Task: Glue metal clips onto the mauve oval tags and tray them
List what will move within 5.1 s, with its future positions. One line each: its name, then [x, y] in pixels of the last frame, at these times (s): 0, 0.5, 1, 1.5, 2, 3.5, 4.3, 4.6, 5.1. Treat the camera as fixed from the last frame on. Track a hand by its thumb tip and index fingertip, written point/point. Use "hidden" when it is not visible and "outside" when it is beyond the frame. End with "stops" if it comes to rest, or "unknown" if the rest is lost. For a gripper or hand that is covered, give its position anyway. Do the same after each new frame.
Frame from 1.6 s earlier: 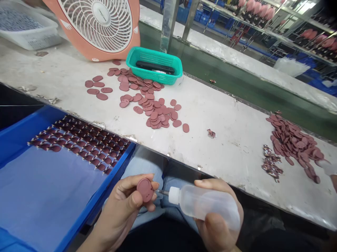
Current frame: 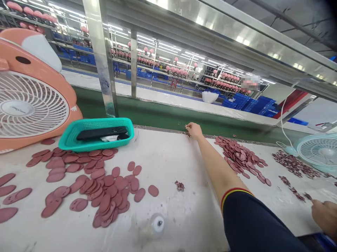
right hand: [183, 123]/[185, 122] outside outside outside unknown

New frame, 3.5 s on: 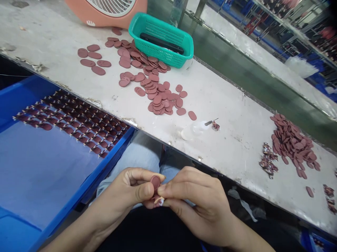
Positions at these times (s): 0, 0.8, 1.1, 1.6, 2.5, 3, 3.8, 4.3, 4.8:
mauve oval tag: [155, 185] [146, 172] [145, 174] [145, 176] [138, 167] [106, 153] [44, 130] stops
metal clip with mauve strap: [159, 201] [150, 172] [149, 175] [148, 178] [141, 171] [92, 159] [33, 127] [35, 127] [36, 124]
left hand: [160, 185]/[162, 191] [148, 164]/[146, 171] [143, 169]/[146, 175] [152, 171]/[146, 173] [116, 163]/[144, 168] [100, 161]/[102, 164] [50, 133]/[45, 129] [50, 131]/[43, 130] [105, 116]/[98, 99]
right hand: [166, 199]/[158, 198] [162, 176]/[156, 168] [154, 183]/[147, 170] [148, 183]/[143, 178] [145, 175]/[137, 169] [104, 167]/[100, 159] [155, 163]/[146, 158] [158, 159]/[150, 153] [185, 139]/[207, 125]

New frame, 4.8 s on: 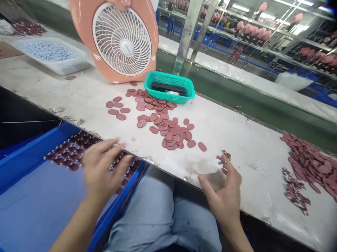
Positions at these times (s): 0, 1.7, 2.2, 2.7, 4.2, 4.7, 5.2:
clear plastic glue bottle: [207, 167] hidden hidden outside [213, 159] stops
metal clip with mauve strap: hidden hidden hidden hidden hidden [229, 95] [241, 93]
left hand: [128, 156]/[124, 143] [157, 229]/[161, 205] [160, 229]/[161, 207] [162, 231]/[161, 209] unknown

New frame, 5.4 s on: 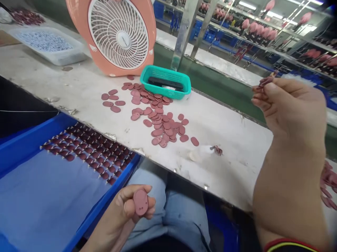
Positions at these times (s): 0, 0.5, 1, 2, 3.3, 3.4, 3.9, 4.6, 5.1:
mauve oval tag: [141, 202] [135, 238] [140, 231] [141, 234] [149, 232] [150, 224] [147, 222] [146, 212] [143, 212]
metal clip with mauve strap: [265, 83] [146, 232] [148, 230] [147, 244] [155, 251] [155, 237] [151, 233] [148, 219] [145, 219]
left hand: [133, 202]/[146, 189] [130, 240]/[137, 249] [134, 230]/[151, 222] [139, 233]/[148, 224] [153, 241]/[159, 228] [153, 226]/[158, 221] [146, 223]/[155, 216] [149, 216]/[154, 211] [148, 217]/[153, 208]
right hand: [256, 92]/[252, 88] [143, 242]/[140, 230] [148, 241]/[144, 232] [149, 248]/[143, 246] [163, 241]/[153, 242] [162, 236]/[153, 238] [155, 236]/[148, 235] [151, 225]/[147, 219] [148, 225]/[145, 222]

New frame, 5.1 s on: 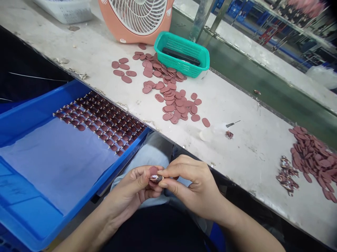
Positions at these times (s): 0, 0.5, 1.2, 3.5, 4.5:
mauve oval tag: [154, 174] [153, 150] [77, 130] hidden hidden
metal clip with mauve strap: [156, 178] [147, 158] [69, 128] hidden hidden
left hand: [159, 177]/[162, 172] [142, 159]/[138, 157] [85, 130]/[78, 131] [163, 129]/[167, 116] [159, 136]/[172, 132]
right hand: [160, 182]/[157, 179] [153, 163]/[152, 158] [172, 163]/[166, 162] [224, 69]/[227, 67] [231, 157]/[238, 147]

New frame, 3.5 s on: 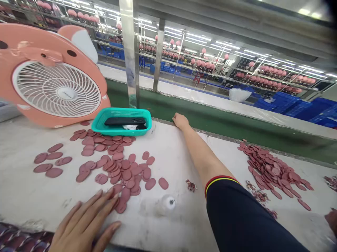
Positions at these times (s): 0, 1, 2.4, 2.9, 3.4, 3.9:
clear plastic glue bottle: [165, 205] [165, 205] outside hidden hidden hidden
left hand: [114, 225]/[117, 201] outside outside unknown
right hand: [171, 119]/[173, 117] outside/[185, 250] outside unknown

